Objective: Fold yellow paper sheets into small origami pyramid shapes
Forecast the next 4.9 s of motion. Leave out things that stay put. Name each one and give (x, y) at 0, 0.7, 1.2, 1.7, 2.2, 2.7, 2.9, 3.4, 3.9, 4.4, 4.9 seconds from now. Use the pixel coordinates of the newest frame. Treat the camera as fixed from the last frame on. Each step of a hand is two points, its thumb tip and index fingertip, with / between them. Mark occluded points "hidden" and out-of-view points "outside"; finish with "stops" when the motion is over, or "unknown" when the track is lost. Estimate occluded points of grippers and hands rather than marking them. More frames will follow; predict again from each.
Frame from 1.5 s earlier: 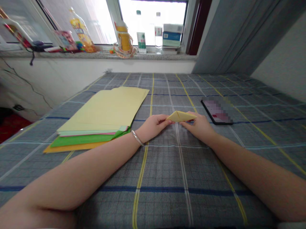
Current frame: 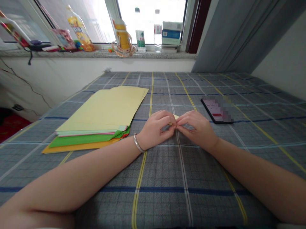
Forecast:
yellow origami paper boat: (176, 119) (175, 112) (175, 117) (177, 120) (177, 118) (177, 118) (179, 122) (178, 126) (179, 127) (176, 121) (177, 119)
left hand: (174, 127)/(176, 128) (169, 118)/(171, 120) (165, 114)/(168, 113) (162, 112)/(165, 112) (157, 109)/(161, 111) (160, 109)/(163, 111) (166, 114)/(168, 113) (171, 123)/(175, 124) (172, 123)/(174, 125) (169, 118)/(164, 121) (161, 113)/(158, 116)
right hand: (177, 127)/(178, 128) (182, 119)/(184, 119) (187, 112)/(189, 113) (191, 112)/(192, 110) (198, 114)/(193, 112) (195, 114)/(192, 115) (187, 119)/(192, 115) (181, 125)/(181, 127) (180, 125)/(182, 127) (184, 116)/(185, 111) (187, 113)/(191, 117)

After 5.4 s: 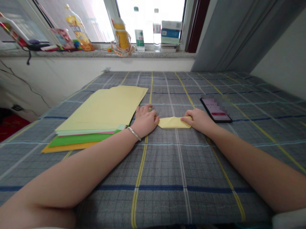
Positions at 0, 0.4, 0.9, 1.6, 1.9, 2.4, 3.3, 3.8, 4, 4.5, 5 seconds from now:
left hand: (158, 118)/(155, 120) (161, 118)/(165, 117) (171, 125)/(172, 115) (162, 123)/(163, 113) (156, 118)/(158, 110) (157, 108)/(159, 101) (168, 125)/(169, 125) (166, 124)/(169, 126) (164, 123)/(169, 126) (166, 123)/(170, 125) (169, 120)/(176, 113)
right hand: (182, 118)/(186, 120) (181, 118)/(185, 119) (175, 124)/(172, 112) (182, 121)/(178, 113) (185, 119)/(182, 111) (195, 105)/(188, 110) (182, 126)/(176, 121) (185, 123)/(180, 125) (184, 123)/(180, 126) (182, 123)/(176, 125) (177, 122)/(174, 116)

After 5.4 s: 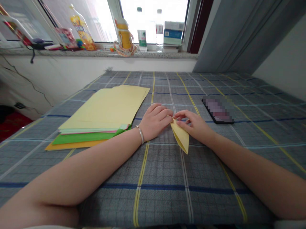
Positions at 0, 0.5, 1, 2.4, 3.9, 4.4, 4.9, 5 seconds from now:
yellow origami paper boat: (180, 134) (177, 120) (173, 119) (180, 109) (178, 116) (178, 115) (181, 104) (186, 101)
left hand: (171, 120)/(171, 121) (172, 115)/(170, 109) (174, 112)/(174, 114) (179, 127)/(176, 131) (167, 117)/(167, 113) stops
right hand: (176, 123)/(175, 117) (174, 120)/(173, 120) (168, 127)/(169, 126) (177, 116)/(175, 116) (188, 111)/(186, 105) (177, 130)/(185, 126) (187, 114)/(193, 118) (192, 109)/(196, 110)

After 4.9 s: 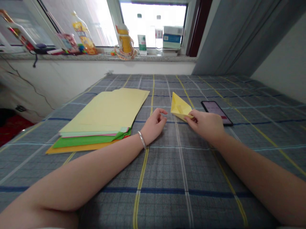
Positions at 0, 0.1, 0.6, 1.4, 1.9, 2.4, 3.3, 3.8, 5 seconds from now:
yellow origami paper boat: (181, 107) (185, 104) (195, 99) stops
yellow paper sheet: (108, 110) (108, 110) (108, 110) (108, 110) (108, 110) (107, 110) (145, 111) (145, 114) (145, 115)
left hand: (165, 119)/(167, 115) (165, 119)/(167, 115) (166, 120)/(167, 116) (166, 121)/(167, 116) (146, 114)/(141, 110) (137, 115)/(132, 113) (163, 122)/(160, 125) (160, 141)/(162, 129) (160, 139)/(164, 129)
right hand: (186, 117)/(192, 121) (192, 112)/(196, 113) (200, 105)/(203, 104) (194, 106)/(200, 98) (179, 127)/(175, 122) (178, 126)/(175, 122) (177, 125)/(175, 117) (176, 129)/(172, 124) (164, 139)/(163, 136)

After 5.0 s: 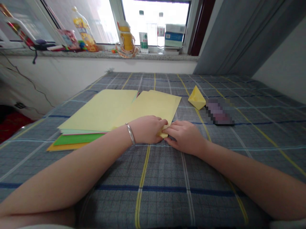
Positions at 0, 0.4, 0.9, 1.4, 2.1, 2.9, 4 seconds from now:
yellow paper sheet: (147, 113) (147, 113) (152, 110) (155, 110) (164, 111) (170, 110) (168, 116)
spare yellow paper sheets: (144, 113) (144, 113) (145, 113) (144, 112) (144, 114) (141, 112) (109, 110)
left hand: (161, 137)/(166, 128) (161, 139)/(165, 130) (162, 140)/(178, 119) (164, 141)/(177, 122) (143, 137)/(143, 116) (142, 121)/(147, 117) (126, 126)/(127, 121)
right hand: (166, 138)/(165, 135) (166, 137)/(168, 139) (179, 126)/(179, 127) (178, 134)/(173, 131) (184, 129)/(180, 127) (188, 126)/(185, 125) (187, 136)/(183, 133)

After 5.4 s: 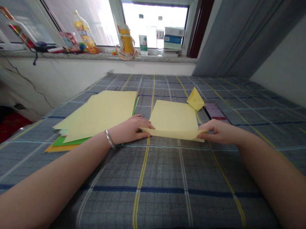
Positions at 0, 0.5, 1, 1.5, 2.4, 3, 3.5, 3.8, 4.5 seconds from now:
yellow paper sheet: (175, 121) (173, 129) (172, 127) (174, 130) (175, 136) (175, 136) (173, 135) stops
left hand: (150, 136)/(154, 132) (152, 131)/(151, 130) (151, 126)/(146, 126) (152, 126)/(151, 127) (153, 129)/(151, 126) (153, 128)/(153, 117) (153, 122)/(152, 119) (152, 120)/(153, 113) (151, 119)/(153, 113)
right hand: (197, 137)/(199, 144) (191, 126)/(196, 133) (189, 123)/(193, 125) (190, 124)/(190, 126) (190, 129)/(193, 126) (189, 130)/(190, 122) (191, 125)/(190, 118) (192, 121)/(192, 113) (193, 120)/(193, 113)

